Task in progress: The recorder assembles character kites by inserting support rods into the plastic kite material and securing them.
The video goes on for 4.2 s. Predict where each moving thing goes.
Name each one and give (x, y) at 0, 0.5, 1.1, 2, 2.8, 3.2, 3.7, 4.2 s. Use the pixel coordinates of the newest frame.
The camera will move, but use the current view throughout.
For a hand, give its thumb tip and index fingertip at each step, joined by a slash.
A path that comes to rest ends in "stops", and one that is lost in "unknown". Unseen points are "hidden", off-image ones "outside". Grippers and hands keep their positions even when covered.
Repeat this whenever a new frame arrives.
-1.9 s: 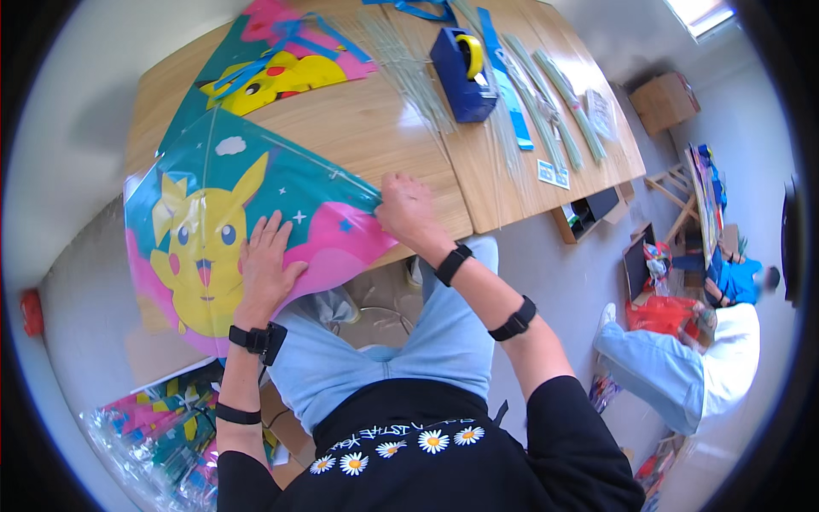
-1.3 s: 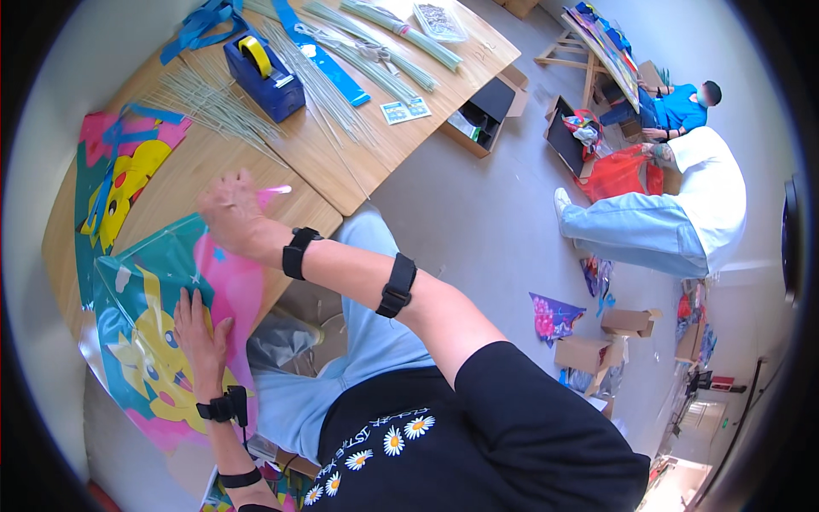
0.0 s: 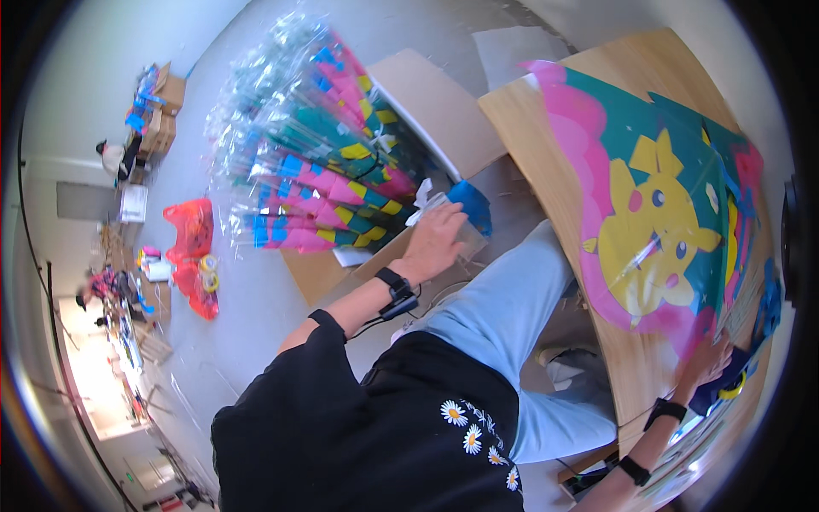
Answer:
bundle of clear plastic bags: (458, 228) (453, 226) (449, 215) (426, 218) (431, 248) (428, 264) (455, 237) (466, 247)
left hand: (460, 246)/(464, 219) (442, 220)/(431, 211) (438, 199)/(435, 186) (412, 212)/(423, 195) (416, 202)/(416, 191) (407, 217)/(410, 211) (414, 212)/(413, 198) (429, 223)/(429, 216)
right hand: (714, 336)/(725, 332) (673, 313)/(673, 319) (650, 299)/(651, 301) (435, 232)/(447, 200) (427, 257)/(427, 251) (419, 259)/(421, 252) (468, 230)/(468, 227) (475, 240)/(474, 238)

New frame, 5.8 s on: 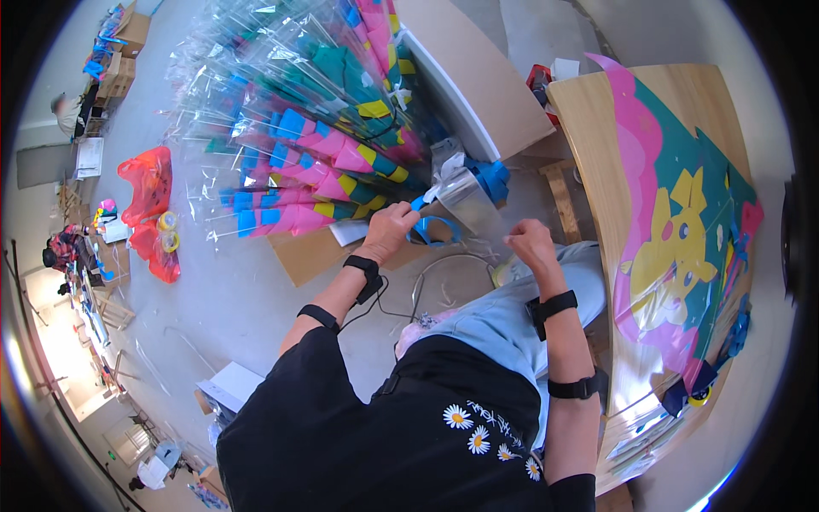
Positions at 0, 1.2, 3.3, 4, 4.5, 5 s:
bundle of blue ribbons: (488, 179) (487, 205) (488, 176) (486, 188) (500, 183) (515, 202)
left hand: (410, 223)/(414, 220) (470, 182)/(477, 168) (434, 148)/(444, 137) (472, 176)/(467, 176) (459, 159)/(452, 162) (446, 139)/(442, 140)
right hand: (511, 240)/(512, 237) (499, 187)/(489, 190) (497, 203)/(498, 203) (495, 203)/(500, 190) (508, 210)/(507, 209) (598, 283)/(596, 281)

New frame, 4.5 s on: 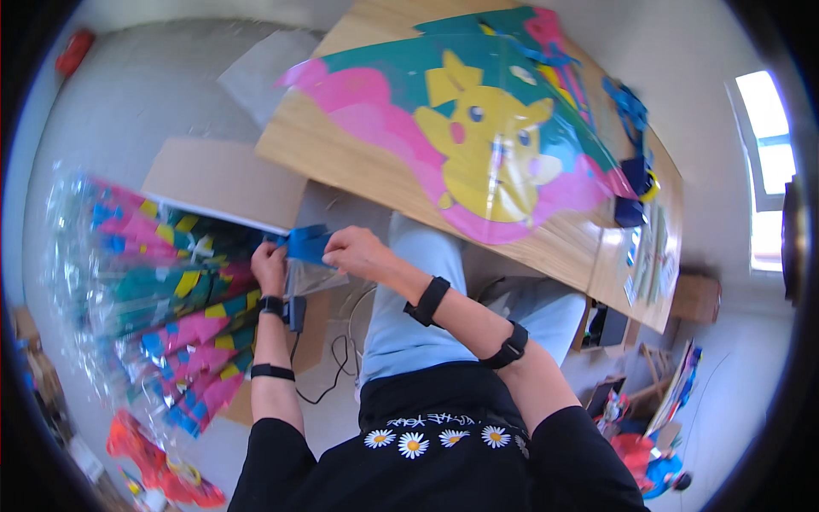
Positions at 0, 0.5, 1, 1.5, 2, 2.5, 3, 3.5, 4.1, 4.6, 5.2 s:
teal and pink Pikachu kite: (496, 141) (496, 141) (496, 141) (492, 135) (490, 142) (493, 155) (495, 155) (538, 152) (565, 87) (507, 117) (497, 97)
bundle of blue ribbons: (308, 243) (349, 240) stops
left hand: (281, 246)/(280, 253) (264, 238)/(263, 241) (231, 232)/(223, 230) (388, 164)/(389, 125) (385, 171)/(382, 136) (389, 218)/(385, 177) (401, 196)/(402, 155) (423, 236)/(437, 197) (541, 211)/(547, 186) (464, 169)/(470, 135) (441, 151)/(429, 112)
right hand: (326, 259)/(328, 257) (441, 237)/(441, 235) (528, 226)/(541, 209) (554, 204)/(573, 198) (556, 212)/(561, 211) (542, 187)/(557, 195) (562, 182)/(582, 190) (618, 115)/(619, 115) (575, 73)/(577, 51) (551, 208)/(564, 185) unknown

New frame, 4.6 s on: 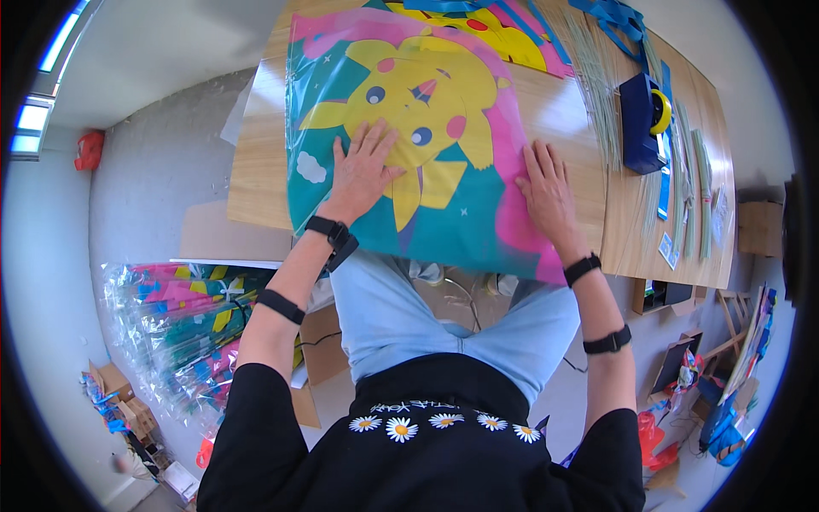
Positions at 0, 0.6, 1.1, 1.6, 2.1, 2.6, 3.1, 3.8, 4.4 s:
teal and pink Pikachu kite: (407, 109) (404, 85) (404, 77) stops
thin rod with white connector: hidden hidden hidden (596, 103) (592, 118) (462, 195) (468, 195) (463, 203) (461, 204)
left hand: (400, 173)/(396, 136) (375, 163)/(352, 129) (425, 230)/(416, 184) (412, 242)/(409, 194) (413, 240)/(412, 190) (407, 225)/(400, 188) (449, 200)/(456, 190) (449, 197)/(454, 196) (453, 200)/(458, 204)

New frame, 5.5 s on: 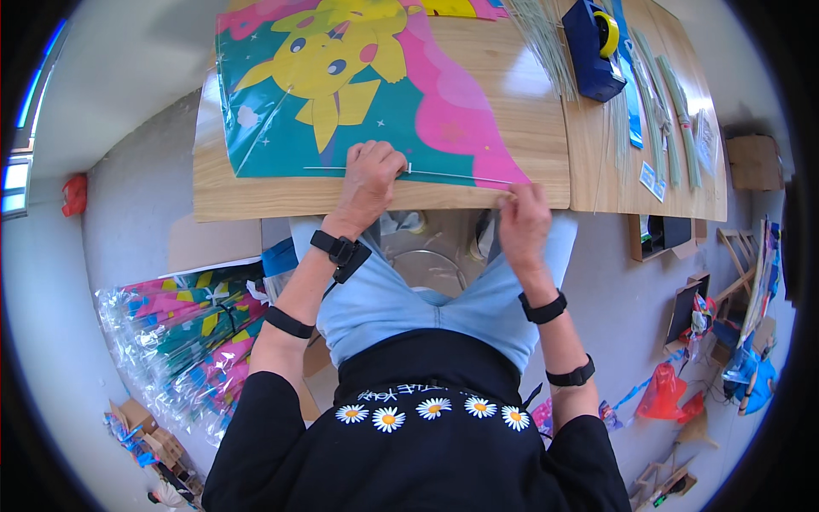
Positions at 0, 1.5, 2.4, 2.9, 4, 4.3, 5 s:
right hand: (506, 203)/(510, 189) (528, 186)/(532, 187) (521, 180)/(533, 189) stops

